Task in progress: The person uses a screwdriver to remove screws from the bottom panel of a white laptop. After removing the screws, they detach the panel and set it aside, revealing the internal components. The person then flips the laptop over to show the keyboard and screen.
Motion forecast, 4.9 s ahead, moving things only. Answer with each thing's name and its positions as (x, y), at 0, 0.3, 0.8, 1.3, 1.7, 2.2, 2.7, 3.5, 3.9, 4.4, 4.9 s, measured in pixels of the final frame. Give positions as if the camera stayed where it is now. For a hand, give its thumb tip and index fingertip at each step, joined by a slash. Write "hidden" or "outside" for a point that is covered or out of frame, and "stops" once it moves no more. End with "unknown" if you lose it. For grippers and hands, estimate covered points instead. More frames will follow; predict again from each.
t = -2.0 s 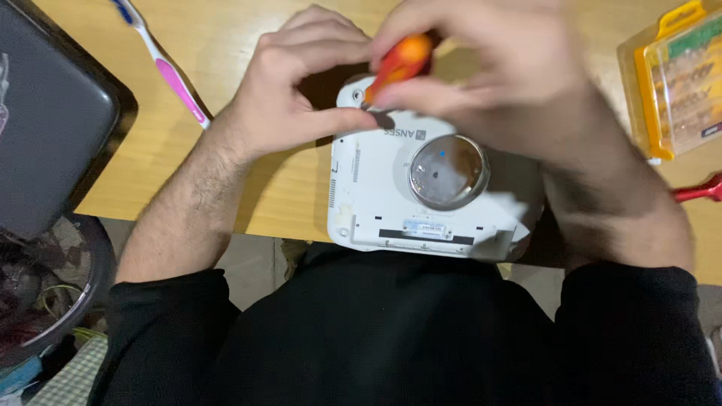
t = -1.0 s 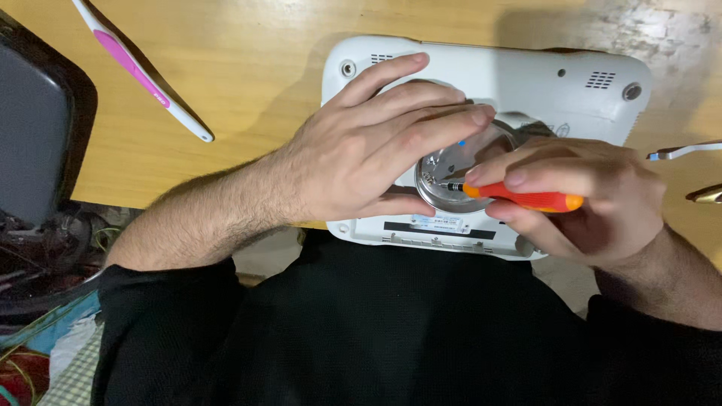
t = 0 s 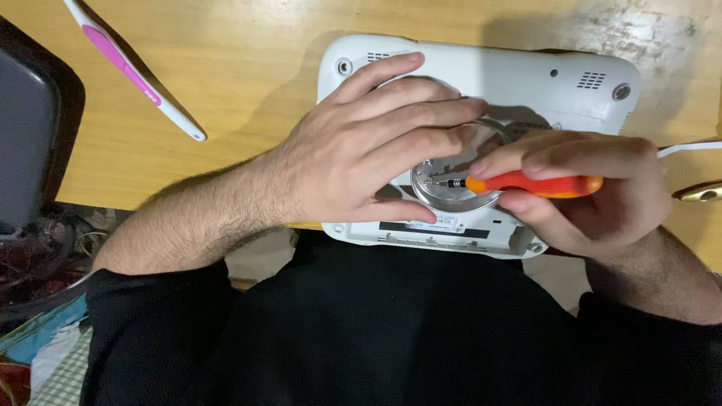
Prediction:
red and orange screwdriver: (519, 184) (537, 181) (544, 187) (544, 195) (538, 199) (626, 141) (494, 39) (485, 58) (491, 61) (474, 71) (462, 68)
tiny silver screw: hidden (437, 180) (444, 182) (443, 182) (440, 179) (485, 133) (416, 47) (414, 56) (417, 58) (409, 44) (406, 49)
left hand: (452, 224)/(464, 141) (450, 189)/(434, 170) (450, 182)/(429, 171) (450, 180)/(431, 176) (447, 176)/(430, 174) (388, 51)/(402, 16) (393, 73)/(402, 35) (420, 66)/(413, 48) (418, 57)/(415, 50) (427, 85)/(408, 33) (426, 84)/(408, 29)
right hand: (509, 205)/(547, 166) (537, 198)/(582, 163) (539, 204)/(591, 171) (534, 212)/(581, 184) (506, 231)/(567, 180) (601, 125)/outside (478, 64)/outside (475, 79)/(528, 8) (467, 85)/(523, 18) (453, 81)/(493, 33) (442, 80)/(477, 29)

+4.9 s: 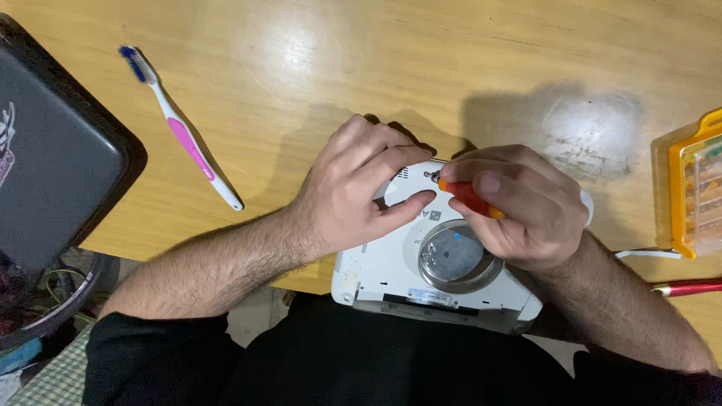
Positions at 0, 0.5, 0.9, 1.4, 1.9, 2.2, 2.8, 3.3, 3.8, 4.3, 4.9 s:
right hand: (449, 195)/(479, 177) (444, 191)/(467, 176) (442, 190)/(461, 178) (447, 191)/(469, 176) (449, 185)/(476, 166) (453, 187)/(481, 166) (459, 187)/(491, 162) (457, 188)/(486, 160) (452, 190)/(479, 163) (450, 185)/(473, 163) (454, 195)/(476, 169)

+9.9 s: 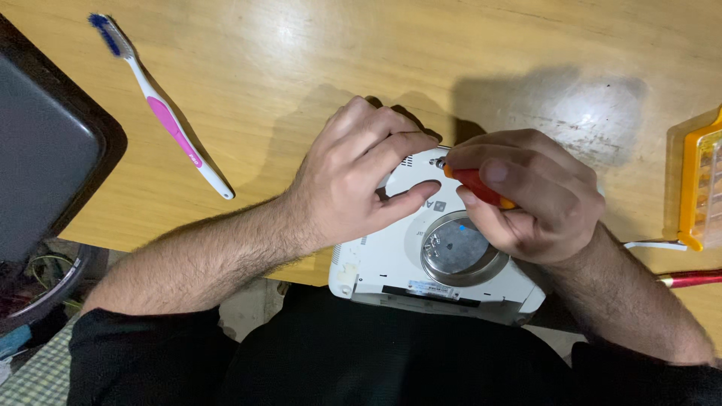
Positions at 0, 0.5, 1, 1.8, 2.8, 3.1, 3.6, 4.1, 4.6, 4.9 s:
red and orange screwdriver: (473, 183) (472, 183) (472, 182) (473, 183) (471, 173) (457, 184) (463, 185) (463, 187) (467, 190) (460, 183)
left hand: (439, 181)/(430, 142) (439, 181)/(430, 140) (438, 180)/(431, 141) (438, 181)/(430, 141) (438, 182)/(429, 141) (438, 185)/(427, 146) (461, 188)/(451, 161) (460, 191)/(467, 164) (412, 134)/(457, 139) (460, 189)/(461, 159)
right hand: (458, 182)/(492, 169) (462, 183)/(486, 169) (462, 183)/(487, 169) (464, 186)/(487, 169) (446, 186)/(496, 168) (451, 199)/(471, 192) (478, 186)/(475, 180) (478, 194)/(478, 183) (439, 204)/(495, 200) (480, 202)/(472, 186)

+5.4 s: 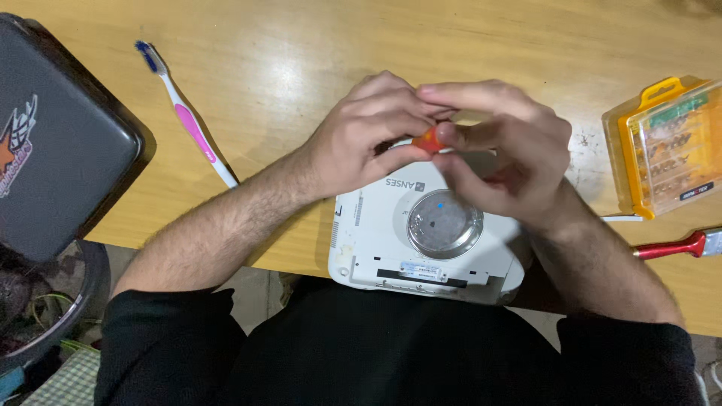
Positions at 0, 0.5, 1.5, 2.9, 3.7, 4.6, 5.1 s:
red and orange screwdriver: (426, 141) (429, 142) (428, 149) (422, 154) (427, 152) (426, 161) (511, 181)
left hand: (434, 160)/(433, 131) (430, 159)/(430, 131) (437, 185)/(421, 132) (426, 163)/(430, 139) (433, 169)/(418, 144) (426, 169)/(428, 144) (426, 151)/(431, 137)
right hand: (436, 150)/(445, 141) (426, 157)/(438, 139) (413, 169)/(442, 143) (422, 169)/(421, 150) (405, 170)/(440, 150) (405, 179)/(427, 163) (491, 189)/(523, 147)

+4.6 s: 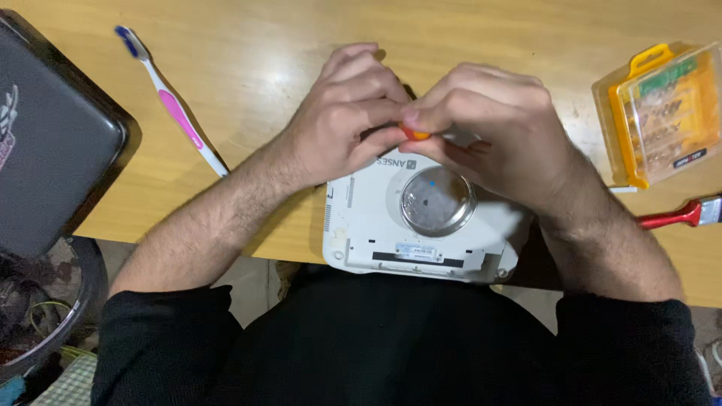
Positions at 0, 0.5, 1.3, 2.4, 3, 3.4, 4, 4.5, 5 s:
red and orange screwdriver: (413, 131) (498, 143) (480, 216) (495, 192) (499, 167) (503, 174) (492, 178) (488, 181) (540, 149)
tiny silver screw: hidden hidden hidden (427, 212) (429, 189) (425, 180) (421, 175) (420, 175) (469, 174)
left hand: (414, 141)/(416, 118) (414, 123)/(418, 110) (401, 114)/(414, 107) (409, 131)/(415, 117) (434, 186)/(426, 180) (428, 170)/(418, 173) (422, 165)/(411, 173) (419, 160)/(411, 171) (417, 160)/(424, 133)
right hand: (394, 152)/(414, 132) (480, 154)/(508, 104) (461, 230)/(479, 200) (484, 197)/(516, 157) (509, 167)/(523, 140) (515, 172)/(540, 150) (496, 184)/(528, 167) (491, 187)/(522, 169) (554, 146)/(572, 115)

